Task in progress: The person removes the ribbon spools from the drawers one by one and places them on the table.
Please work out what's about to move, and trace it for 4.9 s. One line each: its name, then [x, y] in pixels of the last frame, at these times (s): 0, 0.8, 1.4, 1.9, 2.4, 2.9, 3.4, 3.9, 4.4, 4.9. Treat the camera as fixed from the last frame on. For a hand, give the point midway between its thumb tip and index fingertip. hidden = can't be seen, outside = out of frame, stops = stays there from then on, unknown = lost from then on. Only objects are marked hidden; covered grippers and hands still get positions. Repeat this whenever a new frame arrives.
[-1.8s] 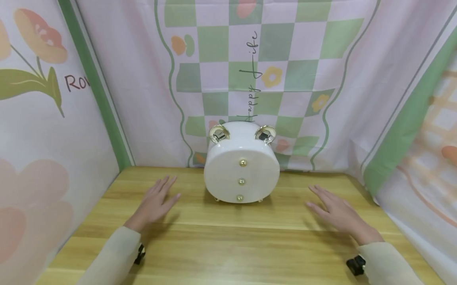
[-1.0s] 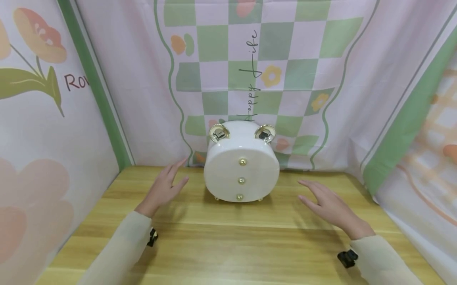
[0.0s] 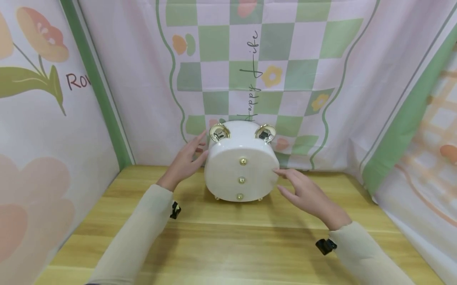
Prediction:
white arched drawer with gold knob: [243, 159] [243, 159] [243, 159] [242, 159] [242, 159] [242, 161] [242, 165] [242, 170] [243, 175] [244, 179]
left hand: [218, 140] [226, 133] stops
right hand: [286, 179] [274, 171] [259, 166] [251, 164] [251, 164] [250, 167] [250, 172] [251, 181] [252, 190] [254, 193]

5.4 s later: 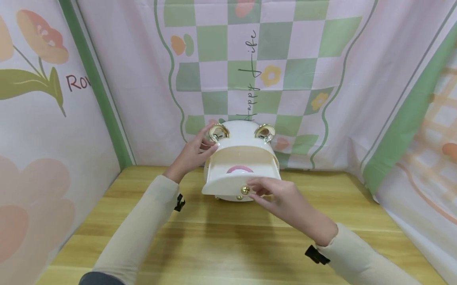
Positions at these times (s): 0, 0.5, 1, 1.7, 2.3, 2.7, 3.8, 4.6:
pink ribbon spool: [241, 171] [241, 171] [241, 171] [241, 171] [240, 171] [238, 171] [238, 167] [248, 162]
right hand: [258, 191] [268, 176] [261, 163] [250, 170] [248, 171] [246, 171] [245, 168] [256, 161]

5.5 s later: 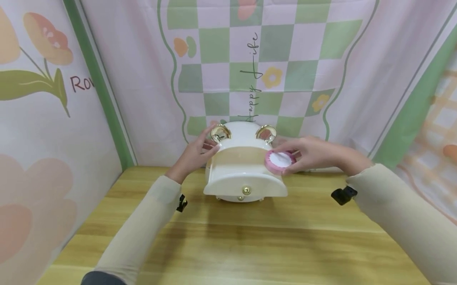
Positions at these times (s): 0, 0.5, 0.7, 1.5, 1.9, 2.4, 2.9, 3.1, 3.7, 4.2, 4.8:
pink ribbon spool: [280, 162] [301, 167] [303, 172] [306, 188] [304, 196] [299, 199] stops
right hand: [287, 163] [308, 169] [311, 175] [313, 189] [310, 195] [306, 198] [307, 198] [310, 197] [315, 187] [316, 181] [308, 175]

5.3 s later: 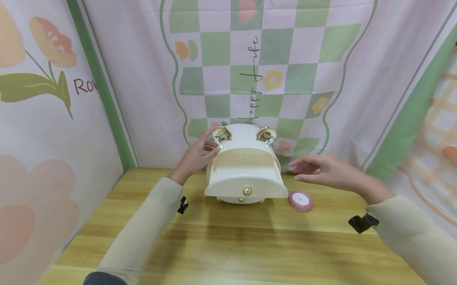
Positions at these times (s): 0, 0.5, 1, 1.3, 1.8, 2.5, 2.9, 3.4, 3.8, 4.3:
white arched drawer with gold knob: [246, 180] [246, 180] [246, 180] [246, 180] [245, 179] [244, 176] [243, 172] [243, 166] [243, 163] [243, 161]
right hand: [302, 174] [291, 180] [274, 195] [269, 199] [258, 196] [256, 189] [255, 181] [254, 173] [253, 168] [253, 165]

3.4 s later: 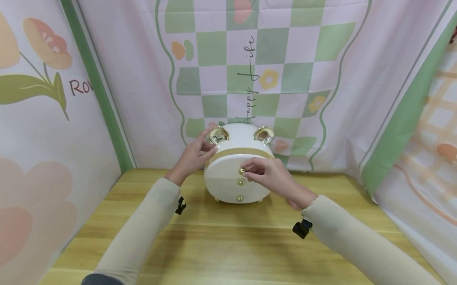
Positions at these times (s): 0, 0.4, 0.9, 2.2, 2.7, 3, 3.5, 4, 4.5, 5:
right hand: [251, 172] [251, 167] [250, 165] [254, 179] [251, 183] [249, 184] [249, 183] [249, 184] [249, 188] [251, 193]

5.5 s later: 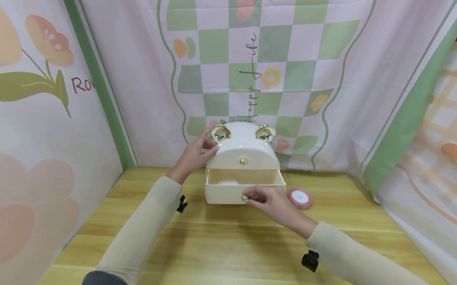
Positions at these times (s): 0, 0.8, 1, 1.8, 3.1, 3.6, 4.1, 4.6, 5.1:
white rectangular drawer with gold knob: [244, 190] [245, 193] [245, 193] [245, 198] stops
right hand: [253, 198] [254, 203] [254, 204] [254, 210] [256, 213] [262, 199] [258, 183] [249, 176] [238, 186]

